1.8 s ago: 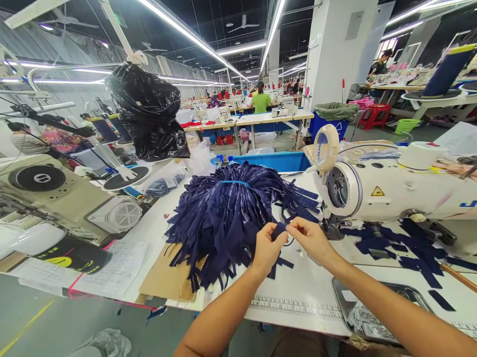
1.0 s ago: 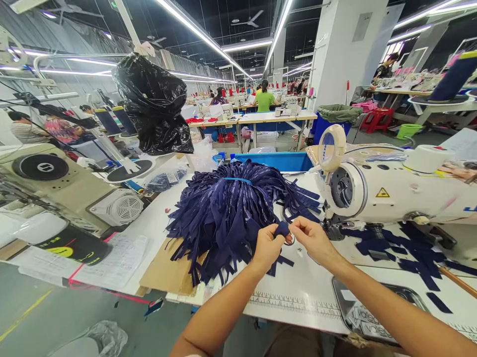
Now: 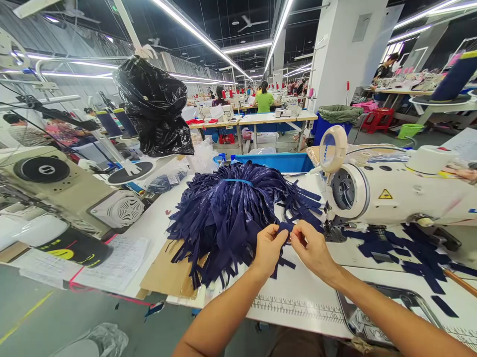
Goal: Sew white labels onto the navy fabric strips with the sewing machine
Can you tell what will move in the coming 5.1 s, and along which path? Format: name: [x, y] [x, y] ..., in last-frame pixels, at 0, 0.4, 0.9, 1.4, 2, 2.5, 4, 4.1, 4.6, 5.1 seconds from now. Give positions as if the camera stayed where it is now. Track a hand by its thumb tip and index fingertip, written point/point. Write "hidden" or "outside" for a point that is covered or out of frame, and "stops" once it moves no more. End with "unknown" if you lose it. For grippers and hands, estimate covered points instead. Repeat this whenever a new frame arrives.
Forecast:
small navy fabric strip: [285, 229] [282, 228] [304, 242] [344, 272] [342, 236] [338, 240] [332, 236] stops
bundle of navy fabric strips with blue tie: [234, 210] [234, 210] [234, 210] [245, 222] [248, 218] stops
left hand: [289, 232]/[289, 235] [285, 228]/[285, 234] [295, 240]/[293, 248] [350, 282]/[326, 283] [344, 253]/[345, 256] [343, 262]/[342, 259] [342, 256]/[339, 235] [342, 255]/[338, 235] [341, 253]/[338, 234] [342, 248]/[337, 232]
right hand: [294, 235]/[296, 242] [294, 238]/[294, 243] [317, 244]/[309, 233] [286, 212]/[283, 210] [363, 249]/[348, 242] [349, 248]/[337, 243] [351, 237]/[334, 233] [350, 237]/[334, 233] [349, 237]/[332, 233] [349, 233]/[332, 229]

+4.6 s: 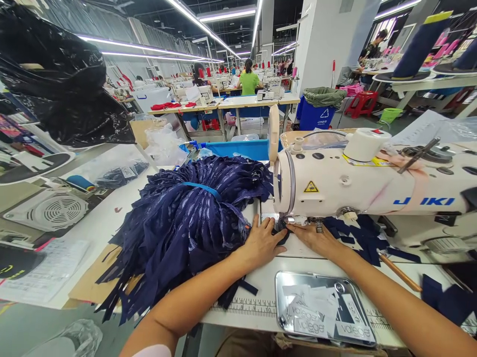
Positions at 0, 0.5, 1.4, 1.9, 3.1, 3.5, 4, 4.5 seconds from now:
small navy fabric strip: [281, 230] [282, 228] [281, 228] [283, 225] [282, 224] [282, 223] [273, 214] [272, 213]
left hand: [286, 249]/[287, 230] [287, 244]/[286, 227] [273, 232]/[275, 234] [275, 238]/[282, 232] [271, 233]/[280, 227] [270, 228]/[279, 223] [268, 224]/[272, 221] [267, 224]/[270, 221]
right hand: [299, 231]/[284, 227] [297, 228]/[283, 224] [293, 236]/[286, 229] [293, 239]/[285, 231] [291, 236]/[285, 226] [292, 231]/[288, 223] [296, 234]/[289, 224] [295, 235]/[290, 224]

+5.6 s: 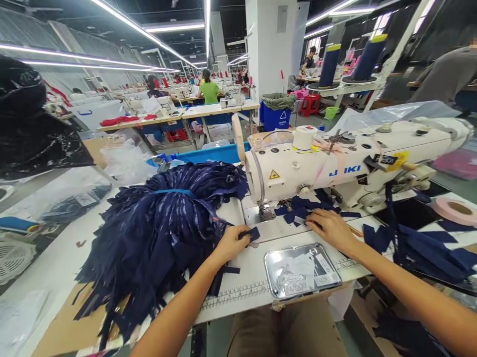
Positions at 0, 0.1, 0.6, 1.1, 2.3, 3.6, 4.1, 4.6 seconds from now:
small navy fabric strip: [252, 234] [252, 234] [252, 239] [247, 228] [237, 232] stops
left hand: [250, 236]/[253, 243] [251, 237]/[253, 242] [249, 241]/[257, 242] [236, 233]/[247, 226] [240, 237]/[238, 239] stops
right hand: [308, 221]/[308, 223] [304, 220]/[305, 222] [265, 226]/[269, 232] [277, 229]/[280, 232] [236, 237]/[249, 239] [241, 236]/[251, 240] stops

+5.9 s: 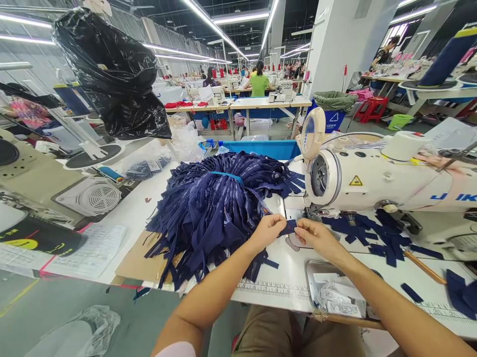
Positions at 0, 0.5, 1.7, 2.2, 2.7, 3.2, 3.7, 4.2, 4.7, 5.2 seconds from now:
small navy fabric strip: [289, 227] [295, 232] [277, 231] [278, 231] [278, 232] [278, 232] [279, 232] [282, 235] stops
left hand: [287, 223]/[287, 231] [290, 228]/[293, 232] [273, 246]/[276, 236] [274, 246]/[277, 235] [274, 247]/[277, 235] [274, 247]/[278, 235] [271, 248]/[278, 237] [273, 243]/[280, 237] stops
right hand: [294, 229]/[300, 237] [336, 235]/[335, 237] [283, 233]/[275, 225] [283, 233]/[275, 225] [285, 236]/[275, 228] [289, 241]/[278, 232] [295, 236]/[288, 236] [293, 238]/[290, 241] stops

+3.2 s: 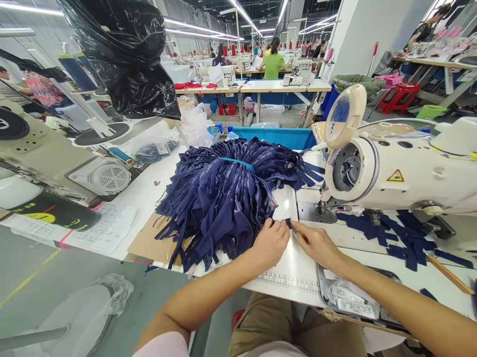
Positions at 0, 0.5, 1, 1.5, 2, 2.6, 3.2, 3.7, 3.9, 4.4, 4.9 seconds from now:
right hand: [300, 233]/[288, 224] [307, 229]/[299, 228] [304, 231]/[301, 233] [306, 233]/[301, 235] [304, 231]/[301, 234] [304, 231]/[302, 234] [305, 229]/[303, 232] [308, 227]/[305, 230] [310, 226]/[308, 231] [304, 225]/[312, 235] [297, 223]/[300, 230]

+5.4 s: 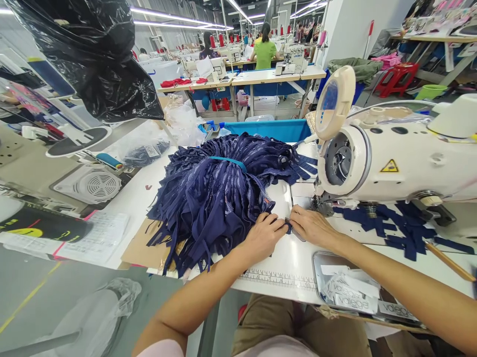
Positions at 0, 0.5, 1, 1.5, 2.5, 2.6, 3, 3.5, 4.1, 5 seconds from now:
small navy fabric strip: [288, 227] [288, 228] [288, 228] [289, 229] [284, 218] [283, 218] [279, 222] [280, 227] [285, 221] [288, 228]
left hand: [278, 233]/[287, 230] [279, 233]/[287, 230] [278, 233]/[286, 230] [278, 233]/[287, 230] [280, 216]/[282, 226] [279, 218]/[282, 227] [280, 219]/[276, 234] [283, 217]/[281, 231] [283, 225]/[281, 240] [291, 228]/[285, 236]
right hand: [292, 220]/[294, 226] [296, 222]/[300, 231] [291, 221]/[295, 228] [330, 226]/[336, 235] [292, 217]/[289, 220] [290, 218]/[287, 221] [292, 226]/[289, 236] [295, 233]/[293, 240] [291, 224]/[293, 224] [306, 215]/[303, 221]

